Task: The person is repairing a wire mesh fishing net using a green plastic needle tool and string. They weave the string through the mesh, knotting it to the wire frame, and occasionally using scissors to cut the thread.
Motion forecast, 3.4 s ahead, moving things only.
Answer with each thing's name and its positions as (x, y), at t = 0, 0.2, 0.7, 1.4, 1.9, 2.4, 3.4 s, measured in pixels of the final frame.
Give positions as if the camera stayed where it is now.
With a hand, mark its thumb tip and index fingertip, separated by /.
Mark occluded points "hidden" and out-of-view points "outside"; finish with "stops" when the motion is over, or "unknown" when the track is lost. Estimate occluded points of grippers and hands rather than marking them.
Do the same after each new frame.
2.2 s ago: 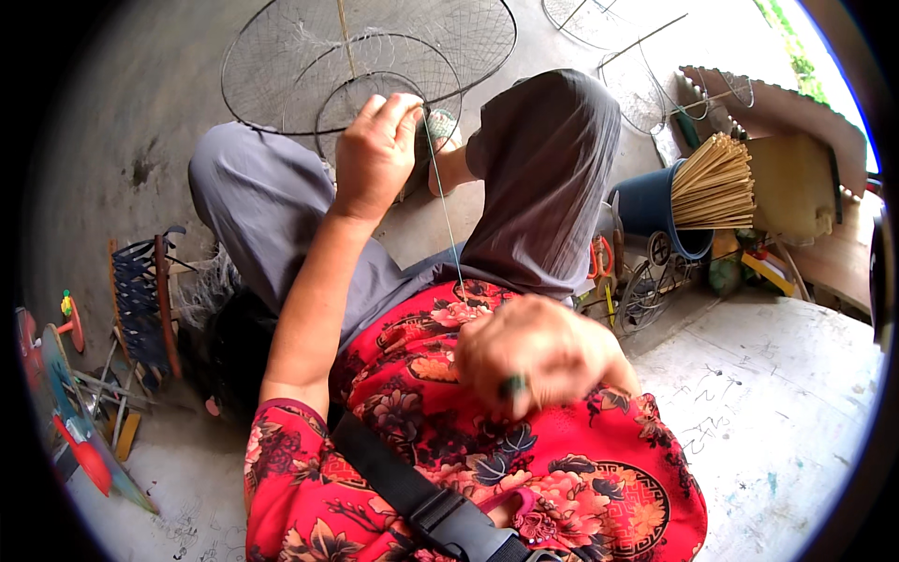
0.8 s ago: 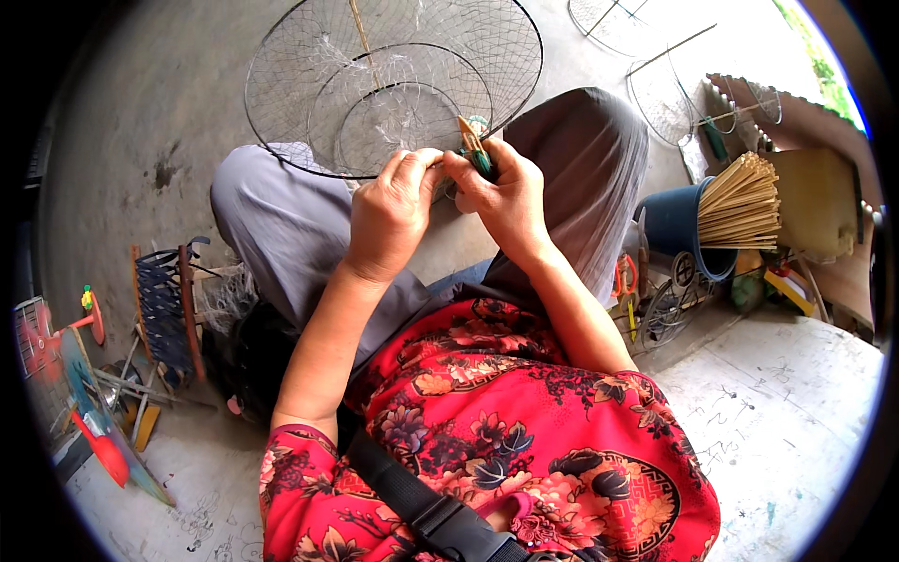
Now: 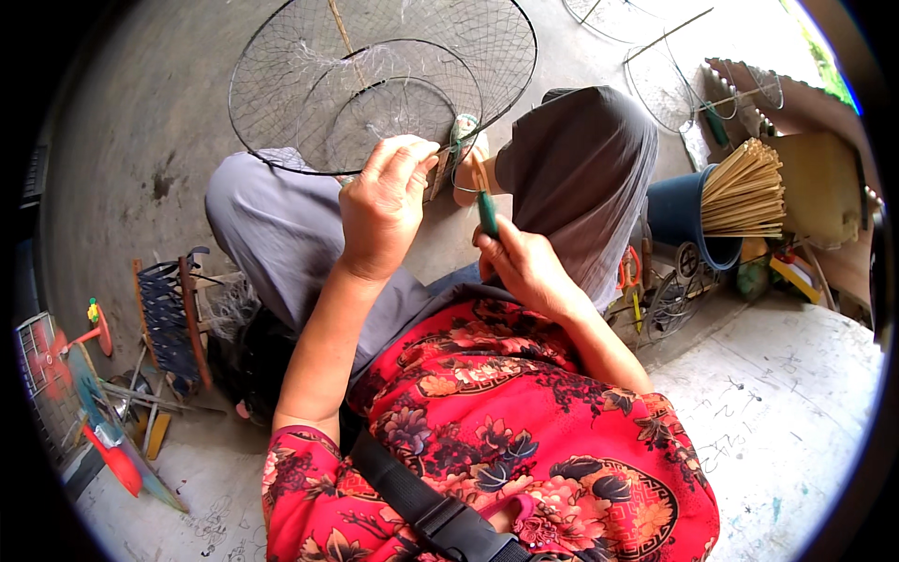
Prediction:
netting needle wound with green string: (486, 209) (461, 214) (438, 135) (486, 171) (463, 176) (515, 417) (507, 238)
left hand: (423, 157)/(426, 144) (422, 158)/(424, 146) (438, 170)/(431, 146) (431, 163)/(438, 151) (433, 162)/(438, 148) (429, 135)/(437, 127) (419, 153)/(420, 143)
right hand: (476, 240)/(486, 242) (460, 247)/(473, 253) (485, 169)/(494, 146) (477, 184)/(494, 179) (465, 190)/(469, 163) (467, 398)/(471, 371) (494, 270)/(505, 259)

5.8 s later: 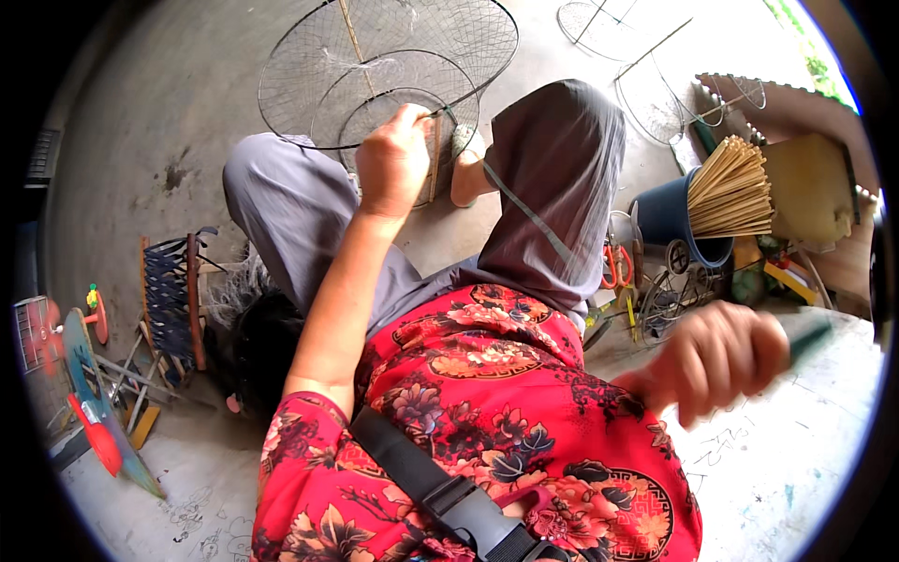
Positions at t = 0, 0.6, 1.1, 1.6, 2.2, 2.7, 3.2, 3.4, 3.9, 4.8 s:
netting needle wound with green string: (804, 341) (421, 124) (497, 127) (477, 213) (513, 150) (446, 179) (511, 68) (484, 149) (493, 196) (444, 174)
left hand: (424, 119)/(427, 113) (415, 148)/(415, 124) (425, 145)/(428, 122) (427, 126)/(434, 123) (420, 128)/(419, 120) (419, 135)/(414, 116) (429, 141)/(433, 122) (427, 141)/(431, 132) (421, 130)/(422, 126) (416, 133)/(417, 120)
right hand: (737, 365)/(714, 384) (453, 167)/(457, 158) (489, 118)/(496, 125) (470, 200)/(458, 189) (503, 184)/(508, 198) (444, 199)/(455, 200) (479, 91)/(478, 84) (489, 153)/(491, 141) (450, 198)/(443, 172) (443, 199)/(457, 206)

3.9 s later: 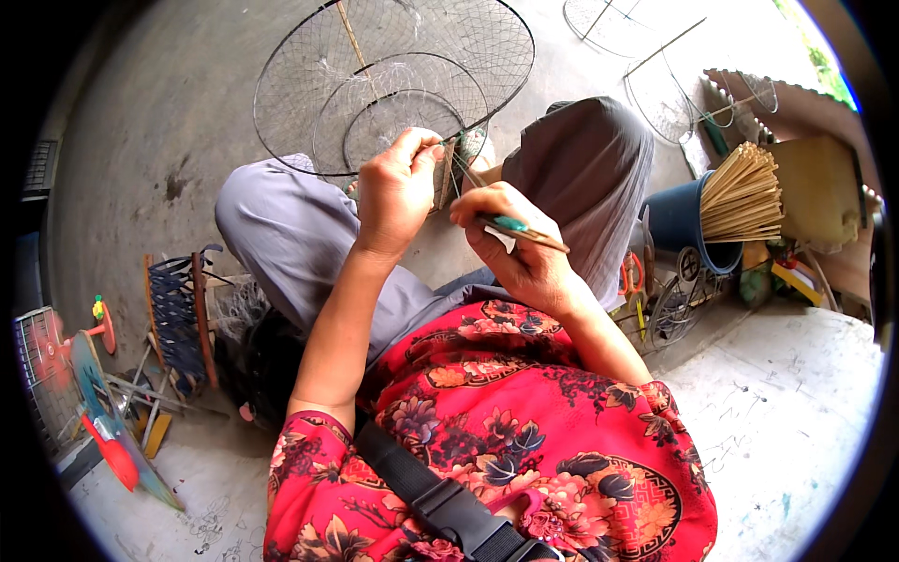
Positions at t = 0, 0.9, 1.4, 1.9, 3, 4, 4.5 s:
netting needle wound with green string: (514, 228) (458, 191) (499, 86) (480, 178) (228, 226) (106, 486) (306, 387)
red-handled scissors: (631, 271) (631, 271) (631, 271) (631, 271) (637, 243) (515, 247) (664, 239)
left hand: (433, 147)/(434, 142) (429, 152)/(429, 137) (436, 164)/(437, 137) (435, 161)/(439, 137) (305, 289)/(351, 284) (153, 501)/(207, 488) unknown
right hand: (469, 229)/(462, 203) (458, 218)/(472, 224) (494, 101)/(492, 103) (480, 206)/(485, 185) (614, 239)/(631, 224) (564, 235)/(481, 269) (657, 225)/(656, 227)

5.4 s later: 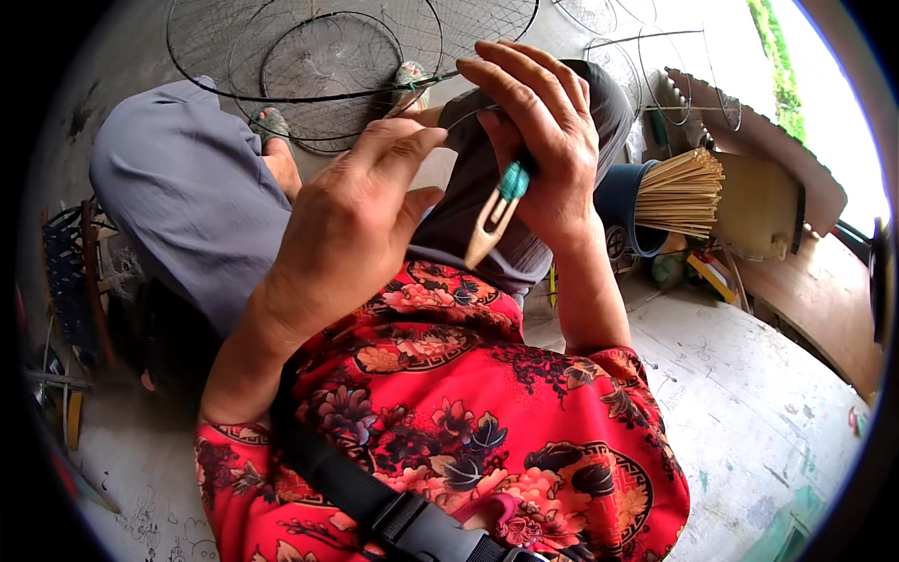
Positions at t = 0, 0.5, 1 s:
round wire mesh fishing net: (344, 42) (388, 1) outside
netting needle wound with green string: (511, 185) (447, 69) outside
left hand: (431, 194)/(433, 156) (381, 230)/(375, 202) (324, 150)/(319, 135)
right hand: (465, 115)/(455, 72) (463, 57)/(472, 46) outside

